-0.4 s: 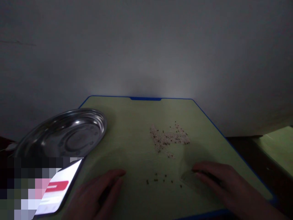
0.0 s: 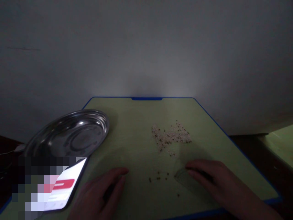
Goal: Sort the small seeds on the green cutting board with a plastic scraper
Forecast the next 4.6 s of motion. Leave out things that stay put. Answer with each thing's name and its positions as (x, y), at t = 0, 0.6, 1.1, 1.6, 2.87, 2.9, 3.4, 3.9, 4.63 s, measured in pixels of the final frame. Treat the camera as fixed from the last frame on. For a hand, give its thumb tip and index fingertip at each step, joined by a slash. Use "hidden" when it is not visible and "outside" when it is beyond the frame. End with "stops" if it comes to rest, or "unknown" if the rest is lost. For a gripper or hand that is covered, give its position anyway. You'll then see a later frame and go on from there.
clear semicircular plastic scraper: (190, 180) (184, 183) (178, 180) (171, 178) (166, 174) (166, 173) (152, 166) (183, 166) (158, 186)
small group of dark seeds: (161, 178) (161, 178) (159, 180) (158, 182) (158, 187) (158, 187) (158, 187) (158, 187) (161, 198)
right hand: (189, 172)/(181, 172) (184, 173)/(178, 174) (178, 169)/(173, 173) (171, 166)/(167, 171) (166, 165)/(162, 168) (166, 163)/(163, 166) (151, 157)/(152, 160) (179, 157)/(179, 163) (151, 176)/(156, 180)

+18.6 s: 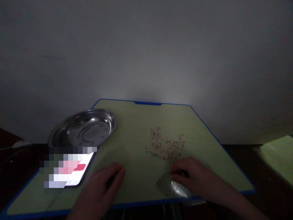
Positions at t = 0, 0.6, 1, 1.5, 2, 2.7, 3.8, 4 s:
clear semicircular plastic scraper: (174, 186) (191, 166) (185, 167) (170, 183) (159, 189) (188, 164) (181, 180) (177, 186)
right hand: (171, 177)/(172, 181) (188, 157)/(190, 164) (182, 157)/(183, 163) (168, 171)/(169, 175) (159, 183)/(159, 187) (184, 154)/(186, 160) (179, 170)/(180, 176) (175, 176)/(176, 182)

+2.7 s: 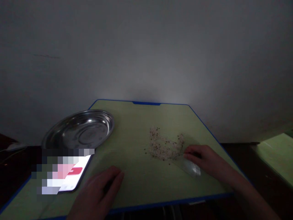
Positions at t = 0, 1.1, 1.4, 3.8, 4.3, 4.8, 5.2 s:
clear semicircular plastic scraper: (187, 164) (181, 182) (177, 187) (159, 112) (140, 119) (130, 134) (128, 136)
right hand: (184, 155)/(185, 161) (179, 171)/(180, 178) (175, 178)/(176, 184) (161, 109)/(162, 112) (140, 115)/(142, 118) (128, 130)/(129, 130) (124, 131)/(126, 131)

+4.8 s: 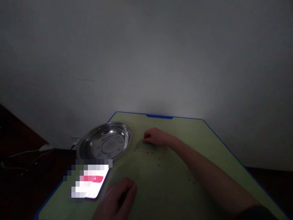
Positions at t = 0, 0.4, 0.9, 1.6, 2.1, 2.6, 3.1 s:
clear semicircular plastic scraper: (145, 146) (143, 148) (135, 155) (152, 171) (166, 154) (165, 153) (165, 151)
left hand: (137, 187)/(134, 199) (127, 183)/(125, 197) (130, 184)/(126, 197) (132, 185)/(128, 199) (134, 185)/(131, 195) (135, 187)/(134, 194) (135, 187)/(133, 196)
right hand: (144, 142)/(144, 142) (140, 142)/(142, 143) (134, 150)/(135, 148) (149, 163)/(148, 162) (165, 148)/(165, 151) (163, 148)/(163, 150) (163, 145)/(163, 148)

